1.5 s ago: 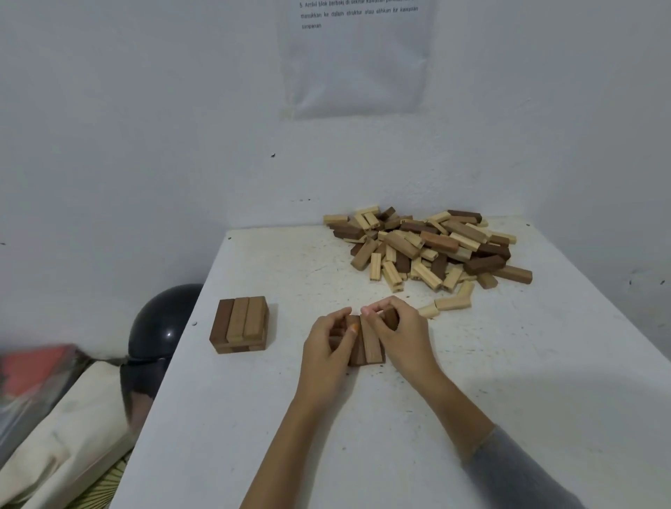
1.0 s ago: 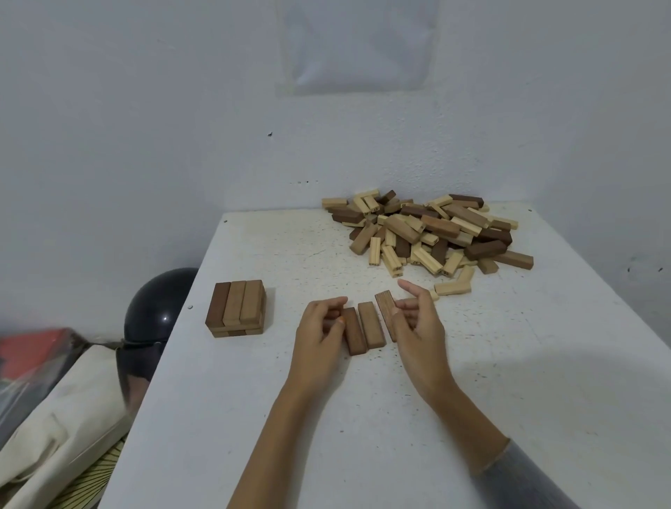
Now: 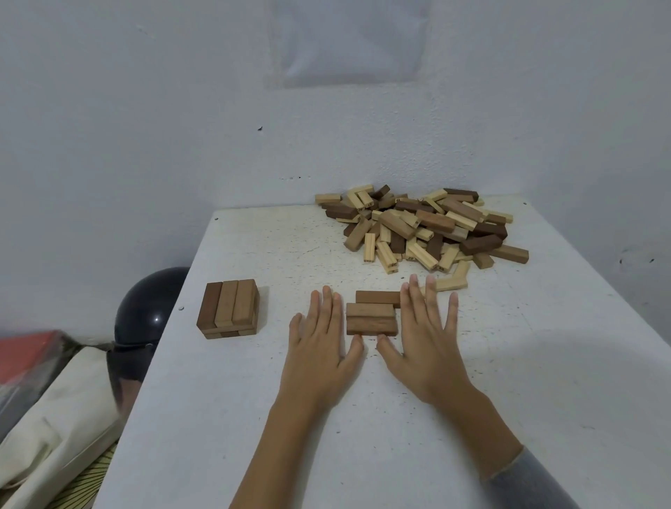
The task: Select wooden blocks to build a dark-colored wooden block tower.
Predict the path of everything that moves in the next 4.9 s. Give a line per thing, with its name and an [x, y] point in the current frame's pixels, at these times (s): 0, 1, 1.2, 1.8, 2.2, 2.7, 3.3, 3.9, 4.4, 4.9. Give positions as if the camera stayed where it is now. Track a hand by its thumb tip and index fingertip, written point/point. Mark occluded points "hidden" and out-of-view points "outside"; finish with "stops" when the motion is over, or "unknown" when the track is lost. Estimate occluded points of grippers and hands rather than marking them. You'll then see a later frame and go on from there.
brown grained wooden block: [372, 326] [369, 320] [370, 316] [371, 314] [371, 313] [371, 312] [372, 312] [371, 308] [321, 271] [227, 286]
tan wooden block: [371, 311] [371, 305] [370, 300] [370, 299] [369, 298] [369, 298] [371, 298] [369, 293] [321, 254] [230, 269]
medium brown wooden block: [377, 298] [370, 292] [367, 287] [368, 286] [368, 286] [367, 286] [369, 285] [368, 278] [320, 237] [229, 254]
left hand: [356, 336]/[334, 284] [357, 331]/[338, 283] [357, 330]/[338, 282] [362, 326]/[337, 278] [360, 326]/[337, 278] [359, 324]/[336, 279] [363, 322]/[368, 302] [364, 322]/[357, 280] [313, 286]/[291, 228] [219, 303]/[193, 247]
right hand: [376, 332]/[405, 284] [378, 328]/[400, 292] [381, 320]/[413, 273] [376, 322]/[395, 286] [379, 319]/[396, 282] [384, 319]/[395, 269] [382, 319]/[377, 297] [382, 318]/[382, 284] [335, 285]/[344, 237] [247, 299]/[259, 249]

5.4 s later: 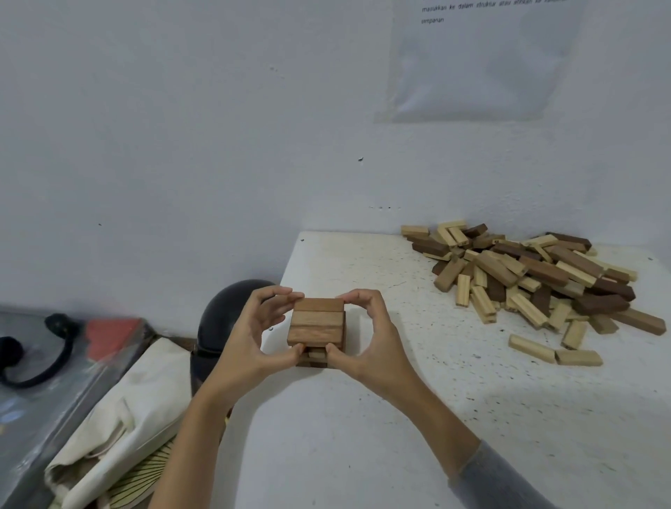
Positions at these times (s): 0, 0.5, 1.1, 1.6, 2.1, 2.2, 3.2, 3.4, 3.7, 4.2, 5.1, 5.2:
left hand: [306, 350]/[293, 297] [306, 355]/[301, 303] [279, 311]/[299, 295] [293, 310]/[304, 300] [296, 319]/[305, 297] [292, 317]/[302, 296] [302, 311]/[302, 295] [298, 310]/[302, 296] [302, 310]/[303, 295] [290, 309]/[299, 296] [471, 330]/[486, 306] [486, 328]/[507, 310]
right hand: [326, 346]/[339, 300] [329, 354]/[340, 308] [349, 331]/[359, 300] [339, 327]/[351, 297] [337, 324]/[347, 298] [338, 323]/[348, 298] [340, 322]/[337, 302] [339, 322]/[337, 303] [336, 323]/[339, 302] [335, 322]/[339, 301] [523, 325]/[505, 313] [547, 323]/[531, 310]

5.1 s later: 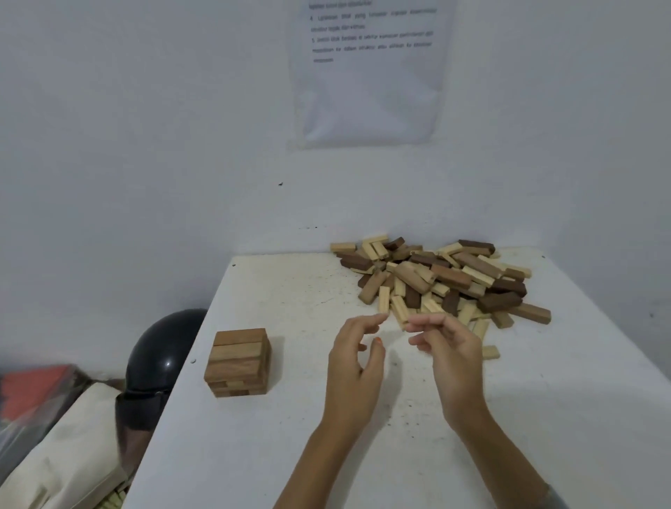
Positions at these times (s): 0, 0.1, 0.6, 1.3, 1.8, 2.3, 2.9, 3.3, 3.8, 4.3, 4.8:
light brown wooden block: [411, 278] [411, 278] [419, 279] [393, 270] [379, 262] [376, 264] [372, 302] [357, 357] [350, 379] stops
golden tan wooden block: hidden hidden hidden hidden hidden [406, 245] [391, 300] [375, 358] [369, 382] stops
reddish-brown wooden block: [452, 276] [452, 276] [451, 274] [465, 260] [416, 255] [419, 247] [419, 287] [397, 340] [388, 357] [395, 385] [385, 383]
left hand: [378, 340]/[391, 316] [394, 336]/[412, 317] [417, 288]/[424, 274] [395, 265]/[399, 251] [381, 260]/[382, 255] [380, 261]/[378, 256] [373, 290]/[375, 274] [358, 340]/[357, 326] [352, 361]/[349, 344] [363, 403]/[346, 345] [363, 408]/[344, 343]
right hand: [428, 329]/[410, 320] [451, 325]/[435, 315] [466, 280]/[448, 270] [467, 269]/[457, 242] [408, 261]/[401, 250] [412, 249]/[401, 233] [398, 276]/[389, 274] [377, 331]/[369, 330] [367, 347]/[370, 330] [378, 355]/[374, 347] [372, 420]/[372, 329]

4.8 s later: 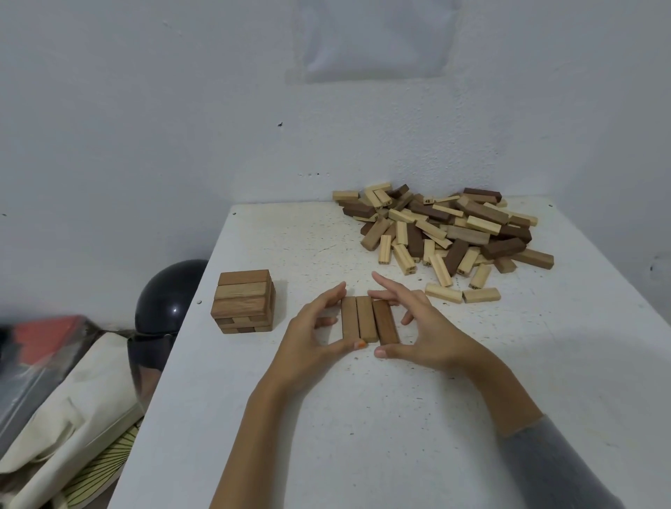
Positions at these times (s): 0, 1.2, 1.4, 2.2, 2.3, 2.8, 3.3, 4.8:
light brown wooden block: [350, 319] [352, 323] [352, 322] [353, 322] [353, 322] [352, 319] [292, 286] [217, 287]
golden tan wooden block: [367, 319] [368, 323] [369, 322] [369, 323] [370, 322] [370, 319] [311, 285] [235, 286]
reddish-brown wooden block: [385, 321] [386, 322] [385, 323] [385, 322] [386, 322] [388, 319] [332, 285] [254, 285]
left hand: [364, 343]/[345, 284] [364, 349]/[347, 289] [364, 350]/[347, 289] [364, 349]/[347, 291] [364, 350]/[348, 291] [368, 346]/[349, 285] [304, 317]/[281, 249] [181, 268]/[188, 250]
right hand: [372, 354]/[373, 271] [373, 349]/[375, 274] [373, 347]/[376, 275] [372, 348]/[374, 276] [372, 350]/[374, 277] [374, 347]/[374, 280] [319, 316]/[317, 245] [274, 252]/[273, 231]

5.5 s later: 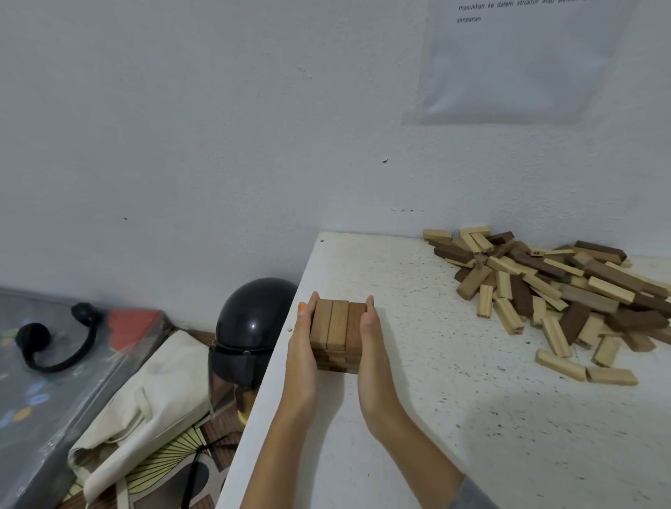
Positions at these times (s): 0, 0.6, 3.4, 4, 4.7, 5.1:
left hand: [317, 301]/[326, 289] [300, 297]/[316, 283] [284, 315]/[285, 300] [470, 272]/[482, 244] [587, 325]/[609, 310] [586, 329]/[596, 306]
right hand: [355, 315]/[363, 288] [334, 357]/[349, 270] [400, 319]/[398, 293] [538, 295]/[527, 264] [649, 329]/[625, 309] [623, 336]/[606, 306]

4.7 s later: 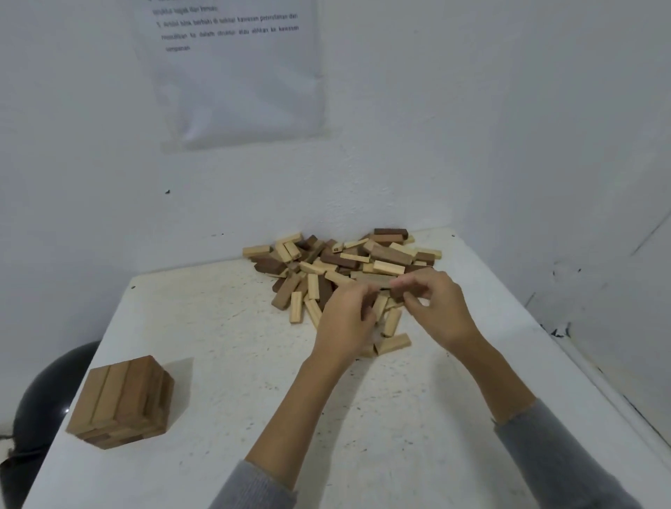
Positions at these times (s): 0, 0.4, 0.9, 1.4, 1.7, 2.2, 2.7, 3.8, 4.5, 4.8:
dark brown wooden block: hidden hidden [363, 290] [358, 249] [356, 242] [351, 249] [338, 254] [295, 309] [270, 398] [273, 407]
dark brown wooden block: [405, 294] [405, 293] [416, 286] [429, 235] [415, 233] [415, 234] [414, 233] [339, 288] [305, 374] [301, 381]
warm brown wooden block: [387, 239] [387, 239] [387, 239] [387, 239] [384, 238] [382, 238] [381, 237] [315, 306] [290, 396] [292, 400]
left hand: [366, 307]/[380, 289] [374, 308]/[379, 286] [368, 291]/[363, 259] [369, 241]/[375, 233] [365, 236]/[368, 226] [356, 240]/[360, 229] [345, 245]/[348, 233] [297, 284]/[306, 273] [271, 375]/[266, 358] [267, 379]/[266, 363]
right hand: [408, 297]/[388, 285] [402, 305]/[386, 284] [400, 287]/[401, 271] [408, 237]/[405, 229] [394, 242]/[392, 233] [396, 233]/[395, 234] [393, 242]/[391, 233] [319, 280]/[311, 278] [287, 365]/[275, 355] [303, 361]/[288, 351]

